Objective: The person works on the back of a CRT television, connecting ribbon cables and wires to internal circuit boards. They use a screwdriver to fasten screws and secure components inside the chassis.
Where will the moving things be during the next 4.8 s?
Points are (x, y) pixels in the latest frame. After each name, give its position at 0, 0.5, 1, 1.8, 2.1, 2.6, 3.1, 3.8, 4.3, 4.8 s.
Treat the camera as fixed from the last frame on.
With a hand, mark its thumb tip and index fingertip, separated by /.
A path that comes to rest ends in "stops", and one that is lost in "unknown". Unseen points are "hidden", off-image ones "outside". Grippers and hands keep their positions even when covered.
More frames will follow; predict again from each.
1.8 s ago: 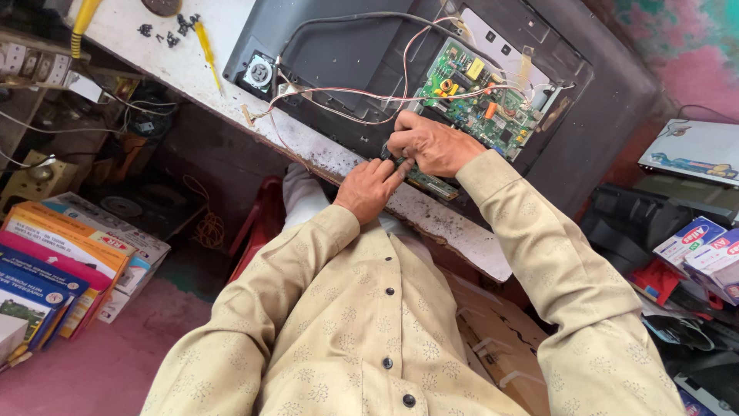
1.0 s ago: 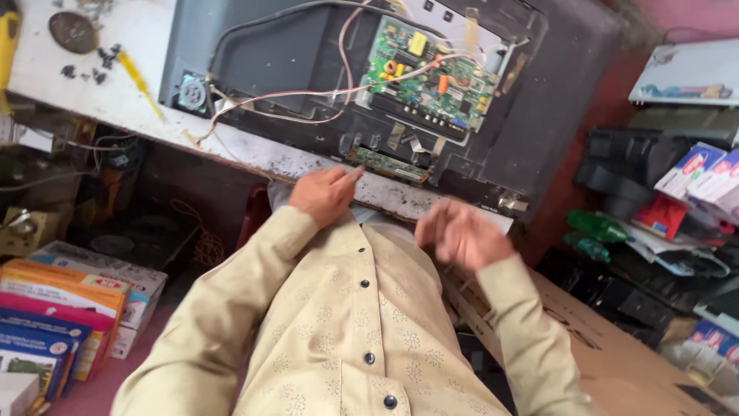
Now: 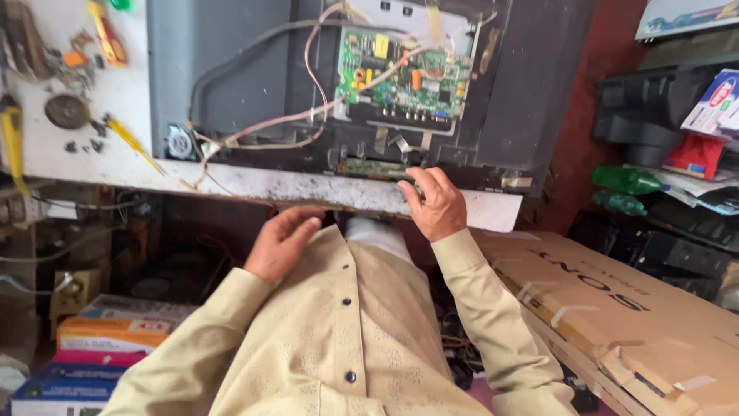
black cable with white connector: (271, 35) (271, 35) (271, 35) (271, 35) (271, 35) (271, 35) (277, 66) (310, 123) (335, 153) (339, 138)
pink and white wire with small sensor board: (248, 131) (248, 131) (248, 131) (248, 131) (248, 131) (283, 166) (282, 174) (315, 181) stops
red plastic stool: (278, 261) (282, 280) (285, 296) stops
left hand: (315, 221)/(321, 214) (313, 209)/(316, 204) (322, 220)/(319, 228) (234, 206)/(209, 206) (200, 177)/(191, 178) (290, 210)/(278, 197) (279, 207)/(262, 197) (300, 234)/(293, 211) (401, 222)/(405, 214) (405, 197)/(401, 191)
right hand: (403, 186)/(411, 174) (396, 167)/(405, 163) (451, 99)/(458, 98) (437, 131)/(442, 126) (413, 150)/(417, 146) (291, 178)/(283, 169) (278, 165)/(278, 164) (312, 190)/(299, 190) (407, 210)/(401, 188) (423, 193)/(414, 179)

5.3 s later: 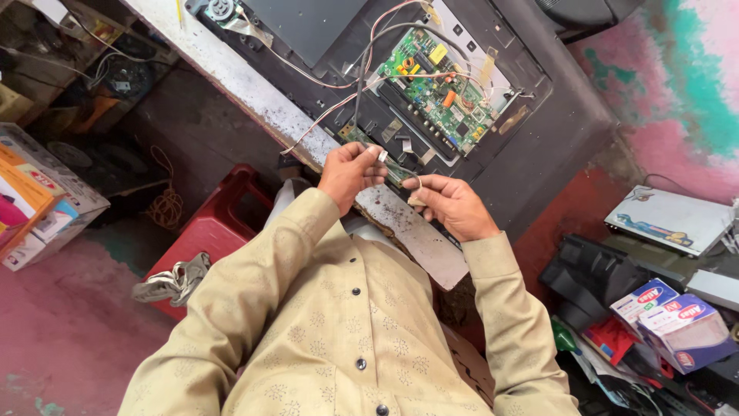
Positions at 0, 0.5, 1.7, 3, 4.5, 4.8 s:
black cable with white connector: (361, 81) (360, 46) (352, 66) stops
left hand: (375, 147)/(379, 155) (374, 108)/(360, 122) (385, 158)/(389, 159) (383, 164)/(388, 157) (385, 162)/(394, 152) (390, 162)/(395, 150)
right hand: (420, 193)/(409, 188) (407, 156)/(408, 154) (399, 146)/(403, 145) (395, 147)/(399, 146) (403, 157)/(382, 142) (405, 159)/(383, 142)

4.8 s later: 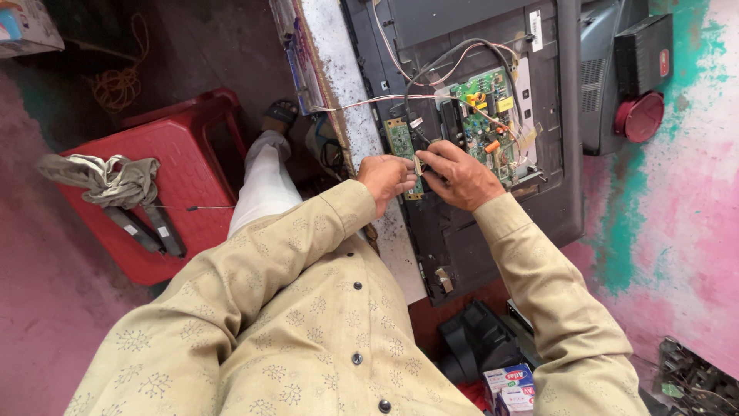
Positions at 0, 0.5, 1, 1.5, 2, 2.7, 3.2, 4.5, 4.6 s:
right hand: (427, 177)/(418, 152) (427, 177)/(417, 154) (427, 180)/(417, 153) (426, 178)/(416, 152) (429, 176)/(420, 150) (428, 177)/(418, 154) (428, 176)/(417, 153) (426, 171)/(427, 169) (426, 170)/(427, 167)

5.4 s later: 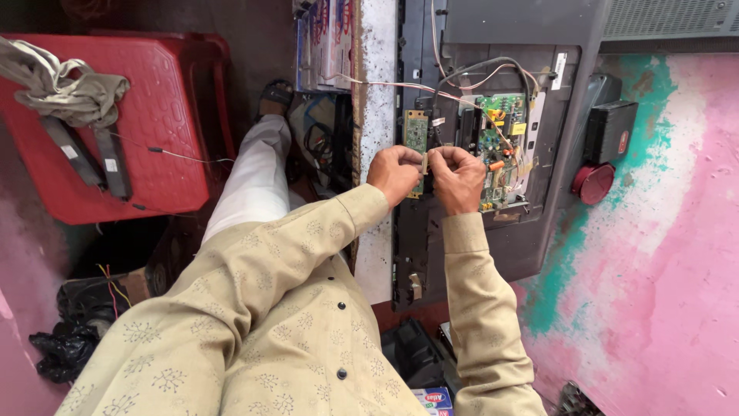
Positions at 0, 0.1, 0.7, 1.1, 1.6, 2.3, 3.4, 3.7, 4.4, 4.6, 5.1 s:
black cable with white connector: (464, 70) (464, 71) (462, 70) (460, 73) (467, 67) (493, 58) stops
pink and white wire with small sensor board: (383, 83) (383, 83) (383, 83) (383, 83) (383, 83) (370, 84) (234, 23) outside outside outside outside
left hand: (418, 168)/(423, 161) (417, 169)/(422, 161) (416, 168)/(422, 163) (413, 167)/(423, 165) (414, 167)/(423, 164) (344, 90)/(342, 69) outside outside outside outside outside
right hand: (433, 149)/(432, 152) (432, 150)/(431, 154) (433, 153)/(429, 157) (439, 176)/(439, 176) (429, 172)/(427, 172) (425, 209)/(424, 203) (366, 83)/(368, 77) (351, 47)/(355, 38) outside outside (329, 23)/(347, 13)

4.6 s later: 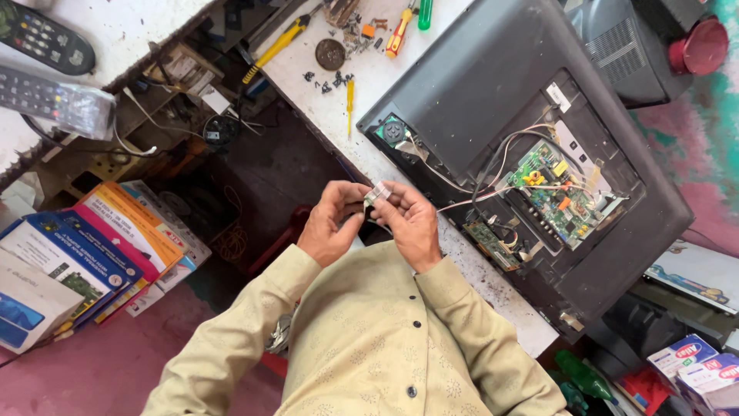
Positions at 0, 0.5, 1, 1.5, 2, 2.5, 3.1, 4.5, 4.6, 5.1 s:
pink and white wire with small sensor board: (376, 196) (372, 208) (380, 199) (483, 281) (539, 354) (618, 382) (621, 323) (572, 340) stops
left hand: (361, 216)/(363, 195) (360, 214)/(362, 206) (366, 201)/(361, 200) (453, 281)/(461, 273) (506, 357)/(517, 332) (474, 299)/(488, 289) (566, 274)/(572, 273) (524, 328)/(525, 321) (521, 336)/(522, 328) (539, 330)/(541, 319)
right hand: (380, 203)/(380, 183) (380, 231)/(383, 206) (460, 334)/(441, 338) (425, 358)/(419, 350) (507, 362)/(518, 345) (593, 390)/(595, 383) (588, 370)/(588, 362) (550, 341)/(564, 333) (550, 340)/(566, 331) (566, 342)/(566, 328)

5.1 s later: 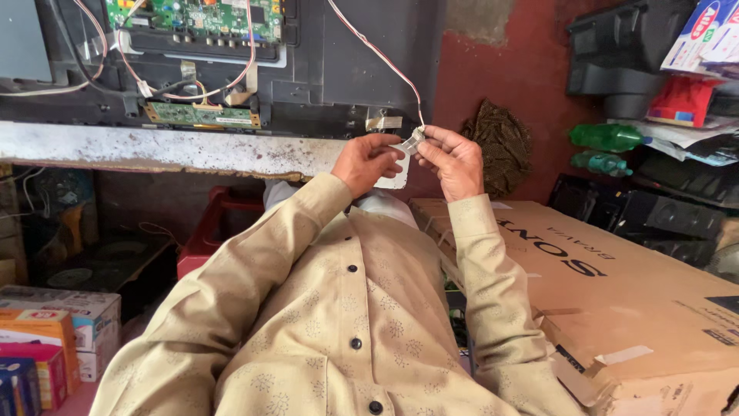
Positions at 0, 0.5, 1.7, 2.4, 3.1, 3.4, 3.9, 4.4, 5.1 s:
left hand: (393, 155)/(399, 139) (382, 158)/(388, 154) (388, 165)/(397, 133) (391, 158)/(398, 131) (383, 152)/(389, 143) (376, 155)/(383, 148) (380, 157)/(389, 148) (377, 158)/(385, 150) (378, 168)/(400, 132)

